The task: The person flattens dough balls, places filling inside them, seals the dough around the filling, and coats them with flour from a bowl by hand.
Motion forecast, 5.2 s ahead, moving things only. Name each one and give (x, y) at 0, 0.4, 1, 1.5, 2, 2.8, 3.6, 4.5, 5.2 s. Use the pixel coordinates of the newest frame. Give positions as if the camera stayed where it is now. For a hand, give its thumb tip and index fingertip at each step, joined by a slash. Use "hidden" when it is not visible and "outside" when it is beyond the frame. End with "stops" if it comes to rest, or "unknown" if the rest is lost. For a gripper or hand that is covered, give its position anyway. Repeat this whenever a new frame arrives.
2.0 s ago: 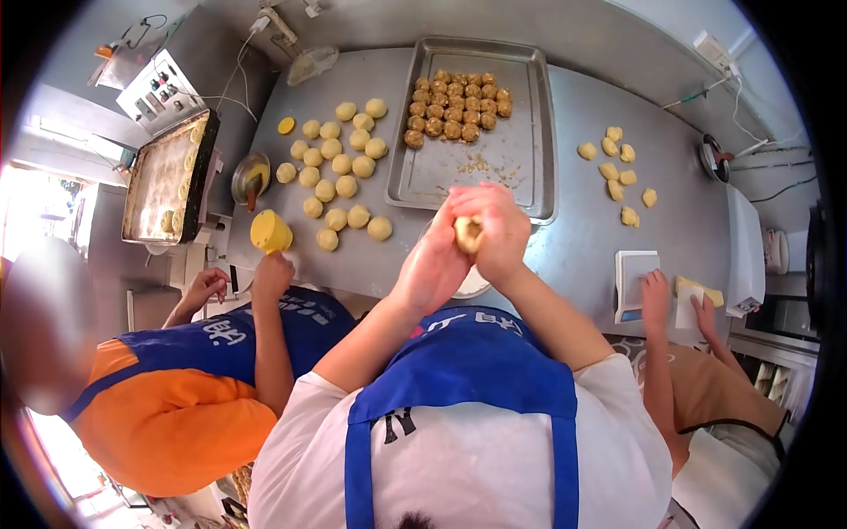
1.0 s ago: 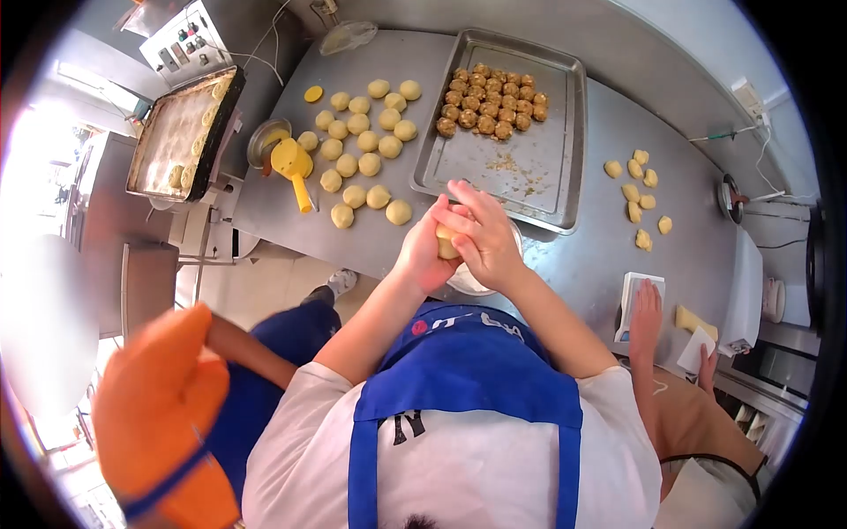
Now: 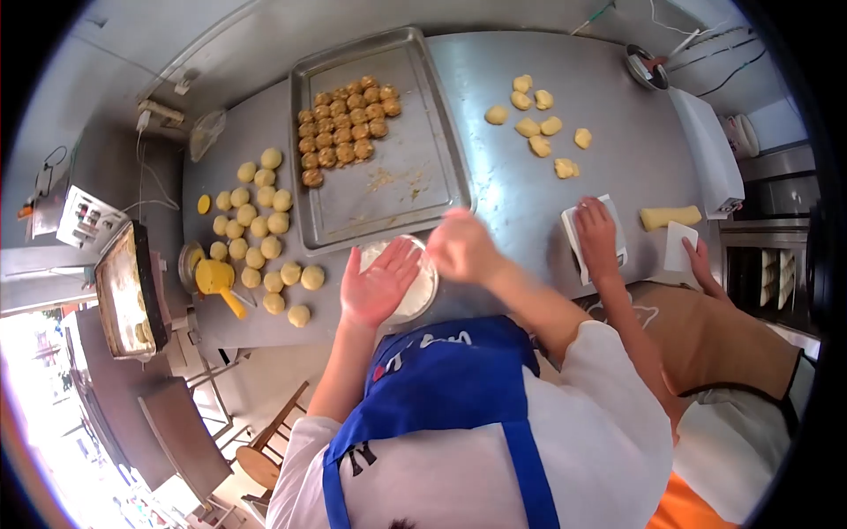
pale yellow dough ball: (540, 145) (538, 142) (459, 209) (330, 324) (292, 335) (300, 320) (307, 343) (275, 333) (291, 319)
brown filling ball: (312, 177) (312, 177) (312, 177) (312, 177) (312, 177) (334, 181) (327, 302) hidden hidden
left hand: (358, 247)/(402, 239) (347, 277)/(370, 264) (344, 251)/(377, 246) (268, 283)/(316, 255) (235, 312)/(284, 273) (284, 321)/(296, 304) (291, 344)/(304, 321) (265, 347)/(266, 309) (281, 341)/(281, 306)
right hand: (430, 254)/(435, 245) (531, 139)/(539, 137) (362, 301)/(362, 286) (302, 298)/(289, 276) (279, 331)/(269, 316) (314, 202)/(314, 187) (308, 371)/(292, 343) (274, 338)/(255, 306) (285, 323)/(277, 319)

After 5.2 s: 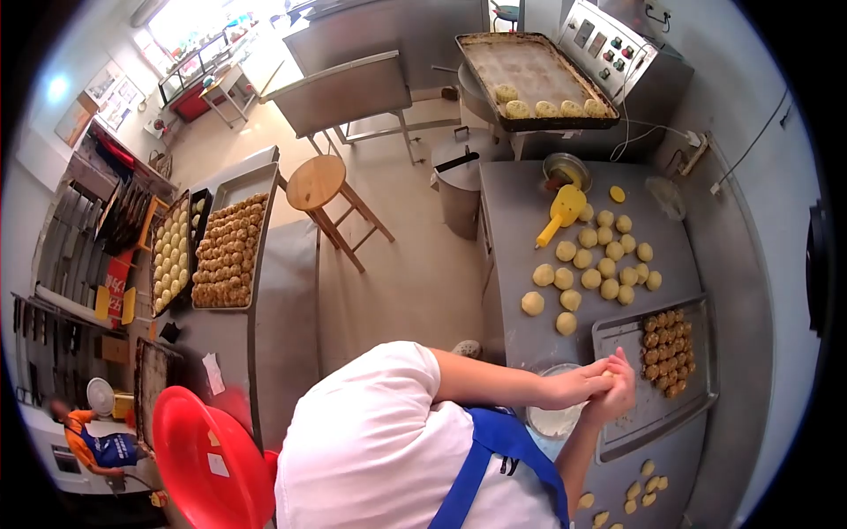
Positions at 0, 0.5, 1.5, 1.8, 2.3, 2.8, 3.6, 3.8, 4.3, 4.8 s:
pale yellow dough ball: (619, 382) (618, 386) (576, 374) (560, 359) (523, 259) stops
pale yellow dough ball: (586, 500) (586, 500) (586, 500) (586, 500) (586, 500) (589, 496) (584, 403) (594, 410) (597, 395) (599, 379)
left hand: (614, 379)/(624, 369) (617, 379)/(635, 373) (609, 354)/(615, 369) (588, 342)/(590, 354) (582, 341)/(582, 346) (567, 364)/(568, 377) (609, 380)/(609, 400) (629, 383)/(621, 409) (645, 376)/(644, 415) (630, 317)/(643, 368)
right hand: (616, 375)/(611, 359) (633, 386)/(627, 368) (606, 380)/(613, 356) (588, 374)/(605, 357) (559, 422)/(576, 414) (591, 495)/(601, 496) (589, 409)/(602, 413) (604, 414)/(622, 410) (620, 396)/(637, 387) (620, 389)/(633, 388)

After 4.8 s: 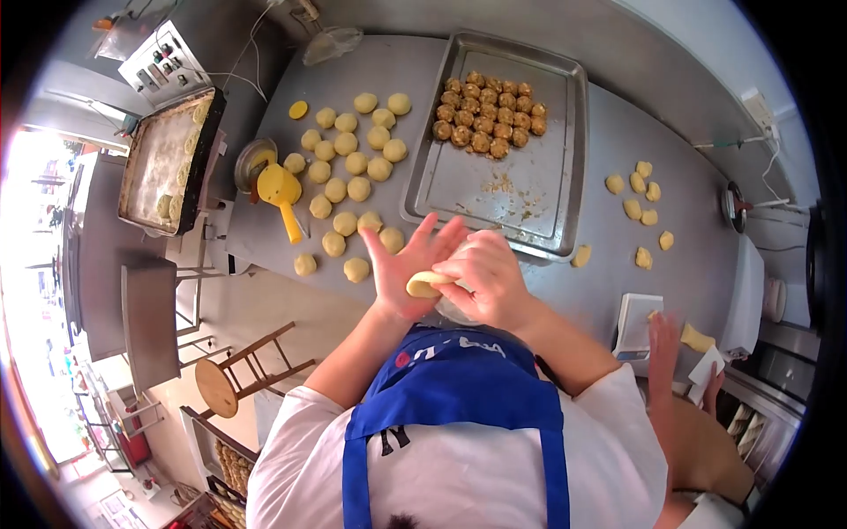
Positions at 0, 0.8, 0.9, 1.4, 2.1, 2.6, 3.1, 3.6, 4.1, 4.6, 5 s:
pale yellow dough ball: (427, 283) (448, 252) (461, 246) (490, 291) (488, 284) (482, 286) (488, 294) (509, 296) (454, 299) (415, 290) (330, 270)
brown filling ball: (499, 148) (506, 185) (482, 230) (496, 283) (488, 282) hidden hidden hidden hidden hidden hidden
left hand: (360, 227)/(447, 214) (446, 239)/(454, 239) (460, 232)/(472, 230) (482, 271)/(502, 265) (472, 282)/(498, 256) (483, 300)/(501, 267) (497, 302)/(504, 254) (480, 312)/(493, 257) (429, 258)/(481, 255) (395, 263)/(416, 263) (343, 276)/(325, 262)
right hand: (438, 285)/(443, 273) (498, 196)/(516, 171) (477, 255)/(488, 215) (486, 312)/(501, 279) (496, 310)/(497, 280) (496, 298)/(481, 275) (508, 291)/(490, 288) (519, 299)/(495, 287) (445, 334)/(450, 276) (412, 303)/(403, 266) (472, 322)/(474, 297)

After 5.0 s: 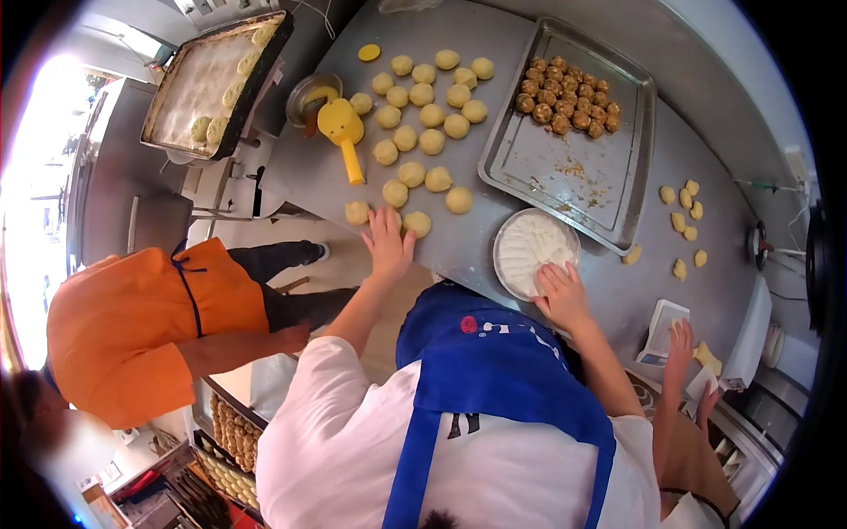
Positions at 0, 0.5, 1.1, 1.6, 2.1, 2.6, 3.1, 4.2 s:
pale yellow dough ball: hidden (674, 325) (658, 286) (647, 262) (611, 276) (597, 274) (580, 273) (565, 218)
brown filling ball: (596, 130) (596, 130) (596, 130) (596, 130) (596, 130) (596, 130) (596, 130) (611, 182)
left hand: (407, 228)/(389, 209) (376, 159)/(372, 156) (517, 214)/(525, 220) (522, 231)/(547, 237) (580, 241)/(600, 254) (578, 213)/(611, 225) (562, 201)/(598, 222) (553, 206)/(555, 203)
right hand: (536, 298)/(542, 272) (534, 298)/(540, 274) (536, 292)/(547, 264) (645, 261)/(654, 253) (601, 283)/(615, 271) (591, 296)/(609, 228) (553, 226)/(548, 205) (614, 190)/(629, 168)

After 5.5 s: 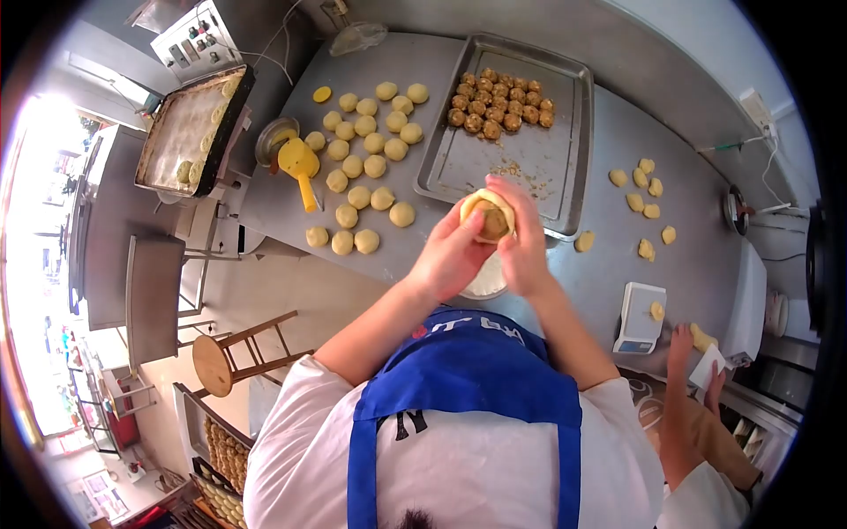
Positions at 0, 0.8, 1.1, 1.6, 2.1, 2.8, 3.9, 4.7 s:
pale yellow dough ball: (487, 216) (473, 216) (487, 222) (471, 219) (452, 240) (411, 234) (402, 240) (402, 240)
pale yellow dough ball: (584, 241) (584, 241) (584, 241) (584, 241) (584, 241) (585, 241) (453, 246) (447, 283)
brown filling ball: (491, 221) (473, 220) (491, 221) (476, 222) hidden hidden hidden hidden
left hand: (478, 212)/(498, 193) (464, 213)/(482, 190) (470, 223)/(488, 192) (468, 223)/(482, 192) (431, 199)/(474, 197) (421, 239)/(411, 217) (434, 211)/(465, 212) (412, 203)/(467, 209)
right hand: (503, 222)/(490, 205) (502, 211)/(475, 199) (498, 210)/(477, 205) (480, 220)/(466, 195) (442, 250)/(442, 209) (598, 234)/(609, 228) (446, 257)/(454, 233) (426, 240)/(426, 226)

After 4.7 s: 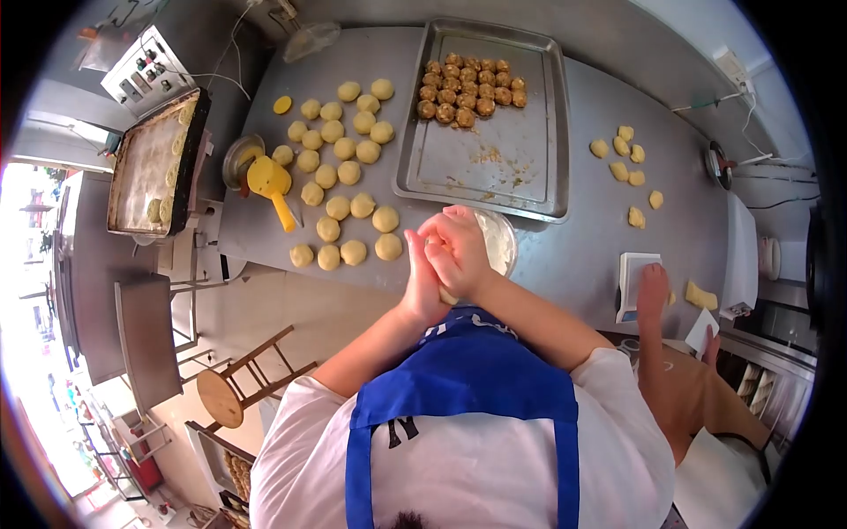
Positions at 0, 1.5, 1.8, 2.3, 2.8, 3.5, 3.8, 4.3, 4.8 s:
pale yellow dough ball: (447, 291) (502, 243) (507, 261) (499, 263) (426, 237) (410, 262) (409, 258) (441, 258) (503, 264)
brown filling ball: (486, 107) (491, 243) (495, 255) (485, 259) (414, 224) (398, 254) (403, 249) (438, 251) (493, 257)
left hand: (401, 218)/(457, 212) (480, 224)/(499, 222) (480, 233)/(503, 229) (475, 243)/(497, 229) (400, 227)/(425, 214) (386, 252)/(406, 247) (393, 246)/(407, 242) (430, 250)/(437, 238) (492, 254)/(506, 226)
right hand: (421, 254)/(419, 239) (494, 253)/(484, 221) (497, 270)/(514, 220) (494, 255)/(484, 235) (520, 240)/(522, 240) (504, 308)/(502, 302) (503, 300)/(506, 299) (500, 272)/(504, 266) (497, 252)/(493, 228)

